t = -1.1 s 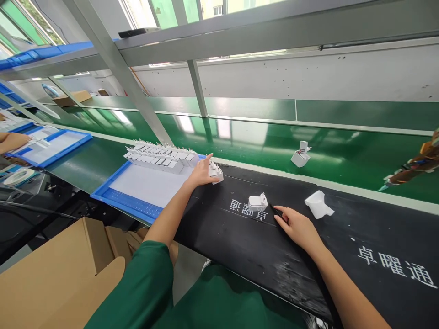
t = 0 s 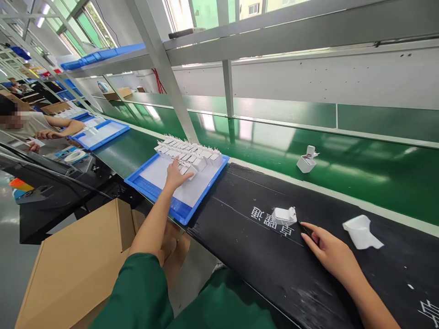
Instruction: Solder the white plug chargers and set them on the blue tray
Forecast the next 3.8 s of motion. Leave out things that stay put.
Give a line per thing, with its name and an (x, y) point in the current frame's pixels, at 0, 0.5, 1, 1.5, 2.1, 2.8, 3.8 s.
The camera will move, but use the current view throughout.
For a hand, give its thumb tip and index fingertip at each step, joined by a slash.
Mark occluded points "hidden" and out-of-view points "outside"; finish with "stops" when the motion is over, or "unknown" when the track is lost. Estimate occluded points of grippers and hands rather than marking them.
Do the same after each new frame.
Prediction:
white plug charger: (284, 216) (284, 216) (283, 209) (252, 174) (258, 182) stops
white plug charger: (307, 162) (307, 162) (307, 162) (256, 150) (314, 207) (372, 230) (299, 206)
black tweezers: (307, 229) (303, 231) (308, 244) stops
left hand: (193, 173)/(178, 156) (221, 179)/(211, 157) (289, 215)/(285, 207) (247, 163)/(257, 170) (262, 187)/(256, 179) (297, 216)/(300, 206) (294, 213)/(295, 201)
right hand: (303, 234)/(300, 227) (303, 232)/(299, 230) (293, 174)/(297, 166) (266, 154)/(268, 152) (302, 217)/(304, 212) (299, 225)/(308, 207) (437, 200)/outside

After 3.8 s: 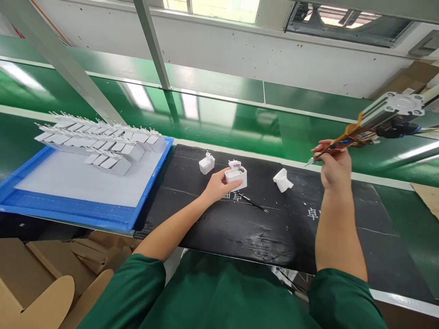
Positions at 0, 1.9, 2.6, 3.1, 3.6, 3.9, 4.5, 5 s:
white plug charger: (236, 177) (213, 190) (228, 186) (220, 173) (255, 168) (254, 165) (257, 168) (257, 171)
hanging orange and silver dispenser tool: (364, 131) hidden hidden hidden (334, 134) (331, 133) (338, 135) (340, 136)
left hand: (241, 181)/(240, 171) (249, 190)/(247, 174) (251, 191)/(247, 179) (236, 176)/(233, 170) (239, 181)/(236, 175) (238, 182)/(235, 174) (238, 176)/(236, 168) (237, 185)/(233, 160)
right hand: (316, 148)/(320, 145) (253, 187)/(259, 163) (254, 188)/(255, 170) (264, 179)/(264, 158) (272, 169)/(273, 149) stops

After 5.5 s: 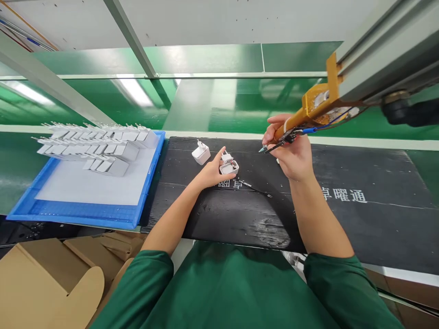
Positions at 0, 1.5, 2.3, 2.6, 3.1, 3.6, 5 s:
white plug charger: (201, 153) (201, 153) (201, 153) (201, 153) (194, 146) (177, 152) (117, 156)
white plug charger: (228, 166) (230, 167) (230, 167) (230, 167) (205, 153) (192, 152) (130, 155)
hanging orange and silver dispenser tool: (324, 101) (316, 104) (311, 106) (311, 107) (314, 108) (315, 107) (324, 107)
left hand: (234, 176)/(225, 147) (239, 168)/(235, 164) (236, 168)/(228, 156) (234, 169)/(228, 158) (209, 156)/(204, 141) (167, 136)/(184, 131) (146, 160)/(127, 145)

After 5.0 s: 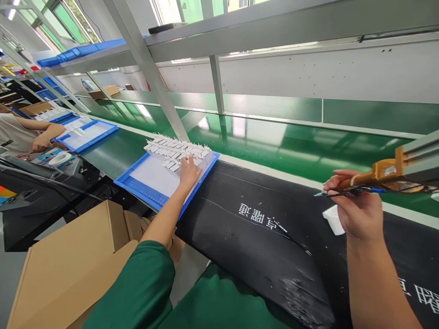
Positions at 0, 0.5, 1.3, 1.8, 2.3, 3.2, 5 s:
white plug charger: hidden hidden hidden (378, 172) (323, 170) (276, 194) (290, 208)
hanging orange and silver dispenser tool: (394, 174) (393, 171) outside outside outside (387, 178) hidden
left hand: (201, 170)/(194, 156) (196, 174)/(196, 173) (239, 169)/(236, 169) (376, 189)/(358, 170) (312, 180)/(314, 167) (275, 205)/(275, 191) (300, 224)/(295, 209)
right hand: (325, 191)/(336, 173) (325, 191)/(336, 173) (379, 203)/(369, 193) outside/(436, 217) (413, 213)/(403, 215) (319, 204)/(311, 183) unknown

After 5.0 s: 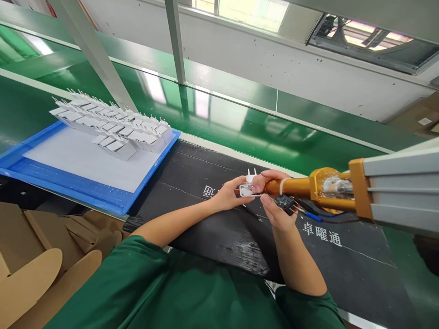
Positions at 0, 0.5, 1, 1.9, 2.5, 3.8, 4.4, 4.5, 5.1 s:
white plug charger: (249, 187) (240, 177) (236, 180) (240, 181) (242, 183) (249, 197) (247, 195) (243, 189) (238, 184)
hanging orange and silver dispenser tool: hidden (340, 180) (339, 152) (388, 152) stops
black tweezers: (250, 213) (250, 213) (250, 213) (250, 213) (272, 212) (275, 214) (287, 205) (282, 201) (249, 200)
left hand: (256, 200)/(252, 188) (246, 187)/(245, 175) (241, 183)/(239, 175) (244, 188)/(242, 178) (245, 192)/(245, 180) (252, 207)/(250, 198) (250, 201)/(251, 190) (244, 196)/(245, 187) (239, 183)/(245, 177)

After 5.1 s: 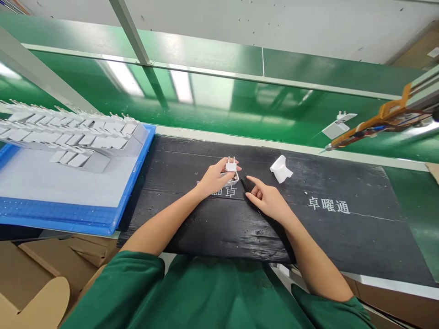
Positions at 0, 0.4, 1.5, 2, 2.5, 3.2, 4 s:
white plug charger: (231, 173) (233, 173) (157, 141) (155, 147) stops
white plug charger: (336, 128) (336, 128) (305, 121) (274, 130) (253, 187) (229, 183) (218, 177)
hanging orange and silver dispenser tool: (396, 114) (396, 114) (396, 114) (396, 114) (396, 114) (396, 114) (369, 113)
black tweezers: (246, 188) (247, 186) (247, 199) stops
left hand: (232, 172)/(238, 164) (235, 179)/(239, 168) (166, 144)/(152, 134) (176, 137)/(162, 123) (243, 187)/(249, 163) (242, 184)/(240, 160) (237, 179)/(237, 161)
right hand: (248, 194)/(245, 179) (247, 193)/(244, 179) (280, 136)/(293, 122) (270, 132)/(275, 128) (243, 189)/(243, 172) (248, 188)/(247, 165) (302, 145)/(313, 124)

